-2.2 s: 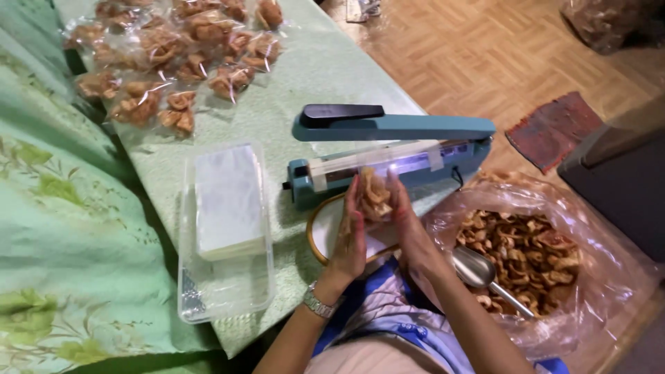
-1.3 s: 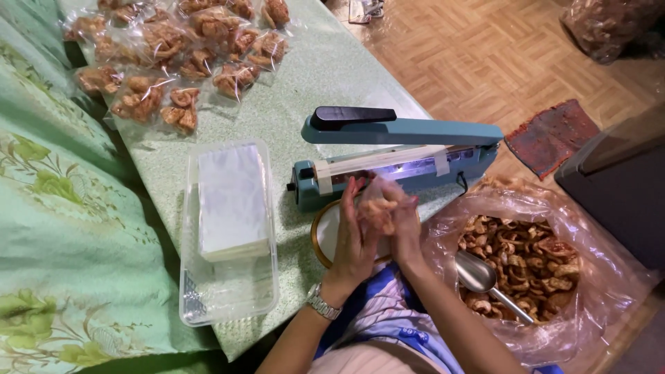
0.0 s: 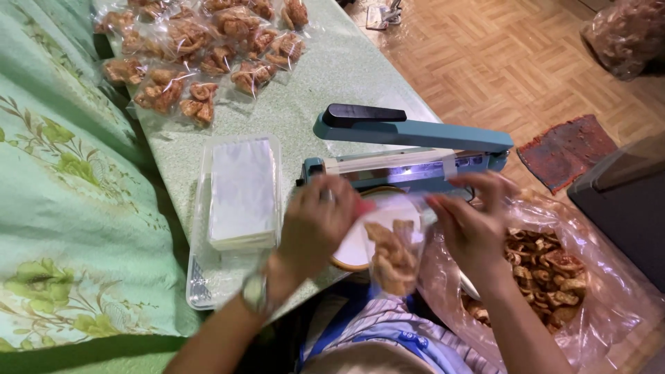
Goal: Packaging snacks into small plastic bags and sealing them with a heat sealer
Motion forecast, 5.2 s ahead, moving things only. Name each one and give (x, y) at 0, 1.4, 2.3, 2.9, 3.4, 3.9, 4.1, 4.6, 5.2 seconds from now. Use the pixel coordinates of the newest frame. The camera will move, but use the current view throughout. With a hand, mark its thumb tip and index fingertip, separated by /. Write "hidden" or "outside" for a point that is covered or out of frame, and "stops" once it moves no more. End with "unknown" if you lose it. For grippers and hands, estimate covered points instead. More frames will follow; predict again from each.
small clear bag of snacks: (394, 251) (372, 196) (367, 200) (368, 201) (368, 202) (369, 202) (370, 200) (370, 203) (394, 205)
left hand: (370, 199)/(348, 191) (349, 150)/(358, 152) (341, 136)/(337, 140) (352, 119)/(337, 135) (352, 123)/(338, 136) (352, 123)/(338, 136) (352, 124)/(338, 136) (355, 124)/(340, 135) (379, 156)/(329, 107)
right hand: (430, 196)/(432, 197) (438, 95)/(424, 94) (328, 97)/(334, 80) (392, 194)/(384, 193) (373, 193)/(374, 194) (372, 180)/(376, 186) (363, 187)/(377, 185) (367, 189)/(380, 187) (393, 227)/(389, 197)

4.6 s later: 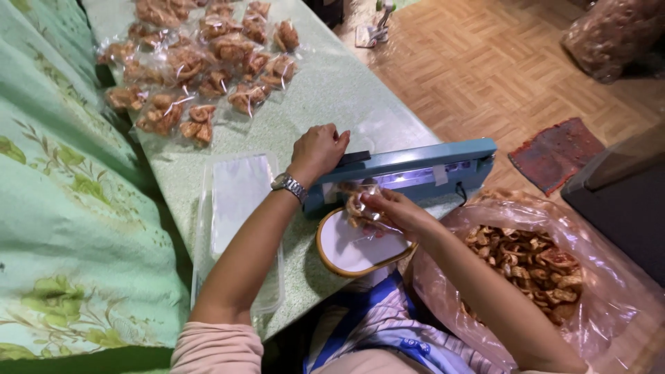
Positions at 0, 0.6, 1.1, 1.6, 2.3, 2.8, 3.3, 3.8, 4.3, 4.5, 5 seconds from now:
small clear bag of snacks: (366, 209) (388, 208) (360, 241) (283, 145) hidden hidden hidden hidden hidden hidden hidden
small clear bag of snacks: hidden hidden hidden hidden (258, 229) (398, 212) (479, 256) (470, 244) (486, 243) stops
metal scoop: (474, 287) (474, 287) (474, 287) (474, 287) (474, 287) (474, 287) (484, 276) (497, 271) (485, 270) (498, 281) (478, 291)
left hand: (347, 135)/(333, 146) (368, 160)/(320, 119) (351, 258)/(332, 229) (244, 256)/(239, 242) (256, 243)/(259, 232) (386, 234)/(389, 229) (483, 276)/(482, 273) (464, 261)/(463, 253) (478, 255)/(479, 250) stops
right hand: (362, 195)/(374, 193) (388, 229)/(383, 201) (366, 264)/(364, 250) (287, 188)/(292, 102) (289, 235)/(281, 226) (459, 235)/(459, 218) (511, 306)/(511, 297) (513, 287)/(512, 277) (499, 289)/(495, 281) (504, 289)/(504, 286) (489, 307)/(484, 297)

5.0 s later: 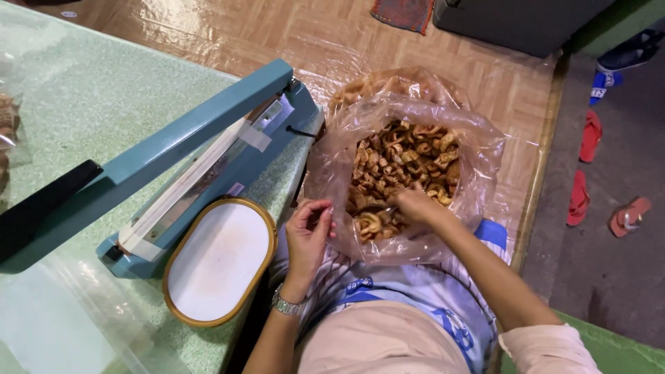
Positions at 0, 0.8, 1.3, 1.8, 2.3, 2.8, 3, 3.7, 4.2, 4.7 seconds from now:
small clear bag of snacks: (335, 191) (350, 179) (369, 174) (372, 177) (373, 187) (379, 195) (385, 186) (392, 207) (399, 223) (357, 218)
metal scoop: (380, 212) (401, 198) (430, 199) (412, 191) (433, 178) (400, 197) stops
left hand: (332, 210)/(332, 203) (353, 197)/(355, 187) (386, 191)/(389, 182) (389, 189)/(392, 180) (360, 180)/(361, 176) (376, 180)/(377, 175) (392, 196)/(371, 147) (368, 238)/(409, 209) (399, 270)/(411, 212) (321, 236)/(378, 195)
right hand: (401, 215)/(393, 208) (433, 210)/(421, 198) (474, 218)/(464, 200) (451, 204)/(445, 207) (471, 201)/(463, 188) (399, 204)/(407, 178) (395, 195)/(402, 192) (419, 150)/(422, 181) (413, 226)/(415, 213) (395, 241)/(393, 135)

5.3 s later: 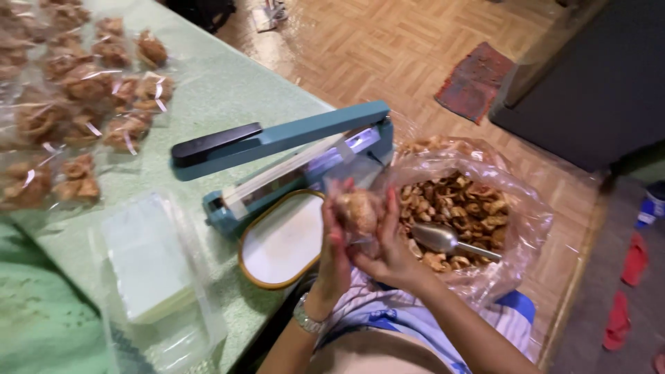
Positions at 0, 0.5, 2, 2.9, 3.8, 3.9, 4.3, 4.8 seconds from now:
small clear bag of snacks: (356, 211) (265, 220) (276, 245) (276, 221) (265, 222) stops
teal heat sealer with black handle: (295, 162) (295, 162) (295, 162) (295, 162) (261, 175) (264, 172) (306, 172) (295, 172)
left hand: (335, 243)/(341, 181) (249, 235)/(256, 203) (237, 208)/(223, 206) (241, 196)/(249, 187) (214, 179)/(223, 169) (213, 174)/(221, 160) (263, 183)/(264, 178) (245, 185)/(245, 183)
right hand: (346, 254)/(386, 196) (299, 207)/(267, 192) (282, 195)/(286, 194) (276, 175)/(279, 172) (178, 156)/(189, 120) (180, 153)/(193, 117) (186, 153)/(199, 112) (185, 159)/(200, 119)

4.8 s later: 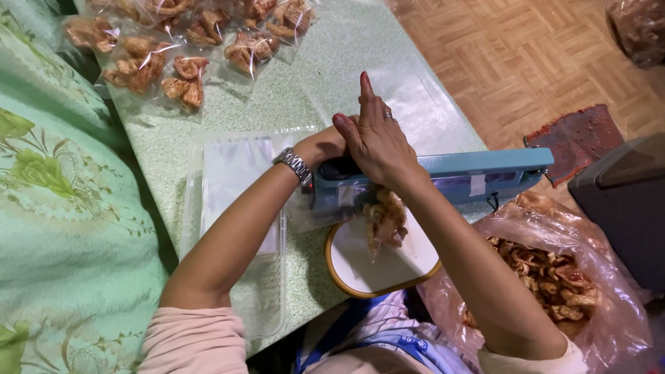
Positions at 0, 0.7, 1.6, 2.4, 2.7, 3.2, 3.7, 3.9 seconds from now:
small clear bag of snacks: (386, 220) (386, 220) (386, 220) (383, 217) (384, 216) (381, 211) stops
empty small clear plastic bag: (315, 210) (305, 204) (249, 196) hidden hidden hidden hidden hidden
left hand: (349, 157)/(347, 154) (303, 174)/(299, 174) (276, 218)/(269, 195) (382, 211)/(378, 208) (378, 192)/(390, 204) (392, 203)/(389, 214) (391, 205)/(391, 212) (395, 215)/(383, 200)
right hand: (337, 117)/(365, 76) (328, 123)/(355, 80) (317, 133)/(334, 115) (316, 134)/(330, 129) (314, 137)/(330, 132) (314, 138)/(330, 135) (318, 138)/(331, 135) (331, 121)/(334, 128)

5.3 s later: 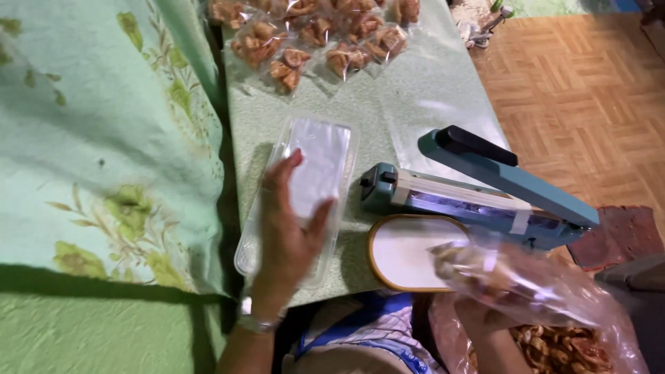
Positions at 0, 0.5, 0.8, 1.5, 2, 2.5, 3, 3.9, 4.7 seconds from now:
small clear bag of snacks: (488, 274) (424, 275) (424, 277) hidden hidden hidden hidden hidden hidden
empty small clear plastic bag: hidden hidden hidden hidden (321, 230) (444, 280) (525, 334) (490, 343) (350, 213)
metal scoop: hidden (492, 345) (492, 345) (492, 345) (492, 345) (492, 345) (492, 345) (593, 355) hidden
left hand: (342, 203)/(309, 158) (421, 298)/(413, 247) (429, 300)/(419, 251) (313, 255)/(310, 213) (305, 239)/(308, 234) (421, 288)/(442, 274) (505, 340)/(515, 335) (490, 347)/(483, 333) (347, 226)/(342, 216)
right hand: (528, 299)/(483, 251) (425, 293)/(446, 267) (429, 301)/(440, 268) unknown

